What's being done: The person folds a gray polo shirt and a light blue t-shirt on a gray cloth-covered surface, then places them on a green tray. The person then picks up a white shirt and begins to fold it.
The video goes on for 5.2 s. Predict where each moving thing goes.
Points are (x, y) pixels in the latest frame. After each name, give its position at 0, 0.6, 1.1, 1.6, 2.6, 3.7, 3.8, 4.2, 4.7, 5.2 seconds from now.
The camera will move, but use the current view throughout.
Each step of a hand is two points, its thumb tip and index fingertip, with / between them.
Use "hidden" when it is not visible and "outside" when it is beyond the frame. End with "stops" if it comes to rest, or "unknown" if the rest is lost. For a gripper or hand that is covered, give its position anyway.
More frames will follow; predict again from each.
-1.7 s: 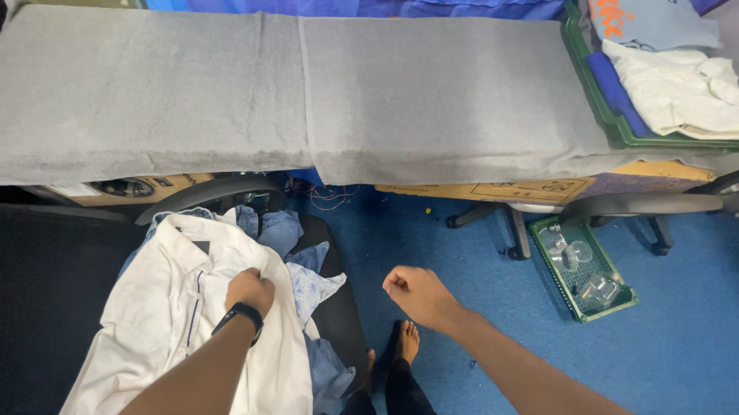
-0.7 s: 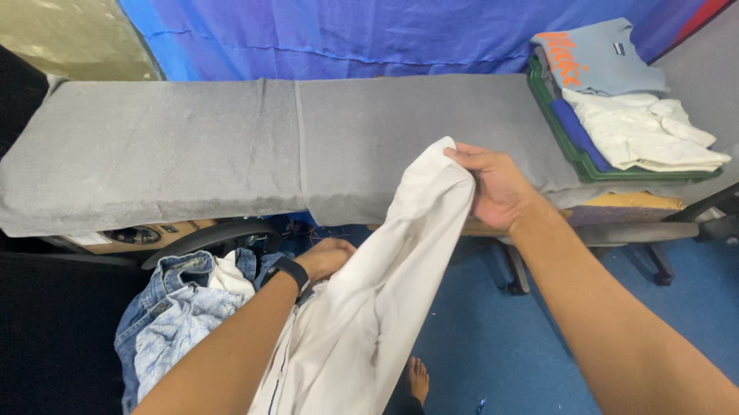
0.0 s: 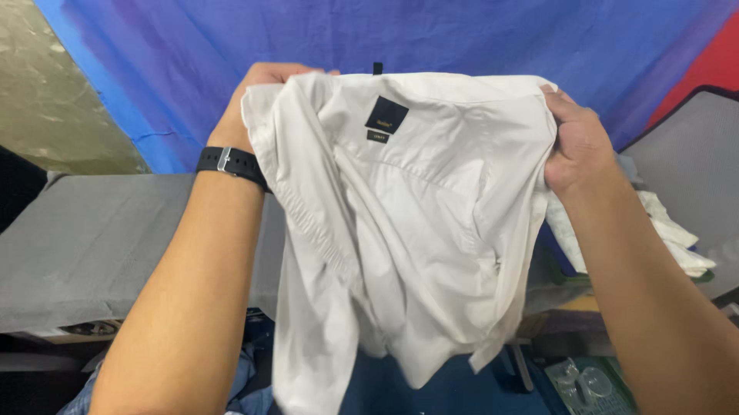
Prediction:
white button-up shirt: (404, 225) (399, 183) (368, 241) (370, 232) (365, 218) (379, 221) (379, 221) (371, 210) (368, 207) (384, 221)
left hand: (320, 87)/(331, 80) (323, 30)/(324, 32) (343, 186)/(355, 187) (367, 176)/(359, 175) (374, 174)/(375, 176) (383, 171)/(378, 168) (382, 174)/(378, 175) (376, 161)/(371, 169) (368, 133)/(364, 136) (370, 178)/(370, 177)
right hand: (546, 85)/(532, 78) (436, 30)/(447, 18) (371, 190)/(376, 193) (383, 182)/(382, 188) (379, 171)/(379, 177) (387, 178)/(400, 180) (385, 177)/(402, 175) (379, 167)/(375, 161) (383, 161)/(389, 156) (392, 165)/(396, 169)

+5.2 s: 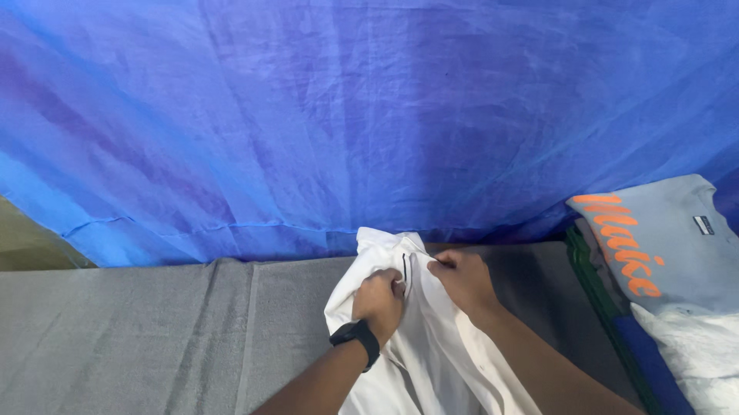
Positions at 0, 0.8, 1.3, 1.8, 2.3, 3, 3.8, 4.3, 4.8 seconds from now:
white button-up shirt: (425, 352) (410, 358) (402, 362) (400, 366) (399, 364) (401, 360) (406, 359) stops
left hand: (401, 283)/(399, 281) (404, 286)/(399, 288) (404, 289)/(400, 292) (405, 293)/(398, 298) (400, 292)/(397, 291) (400, 300)/(407, 299) (402, 299)/(403, 304) (406, 300)/(396, 284) (401, 295)/(398, 285)
right hand: (430, 265)/(433, 266) (410, 275)/(420, 275) (412, 287)/(410, 289) (412, 292)/(408, 291) (413, 289)/(408, 290) (408, 302)/(410, 298) (411, 301)/(414, 289) (416, 300)/(417, 292) (413, 293)/(416, 287)

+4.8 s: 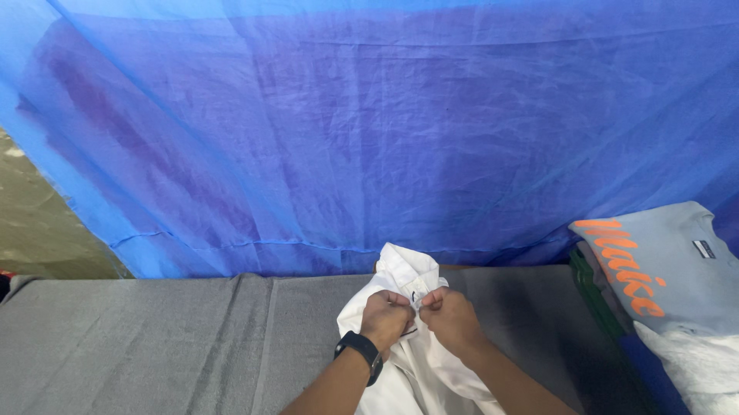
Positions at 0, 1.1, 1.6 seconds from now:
white button-up shirt: (416, 371) (414, 376) (445, 387)
left hand: (411, 313)/(409, 304) (411, 273)/(408, 265) (421, 338)/(419, 331)
right hand: (422, 312)/(426, 307) (438, 319)/(445, 313) (454, 335)/(460, 347)

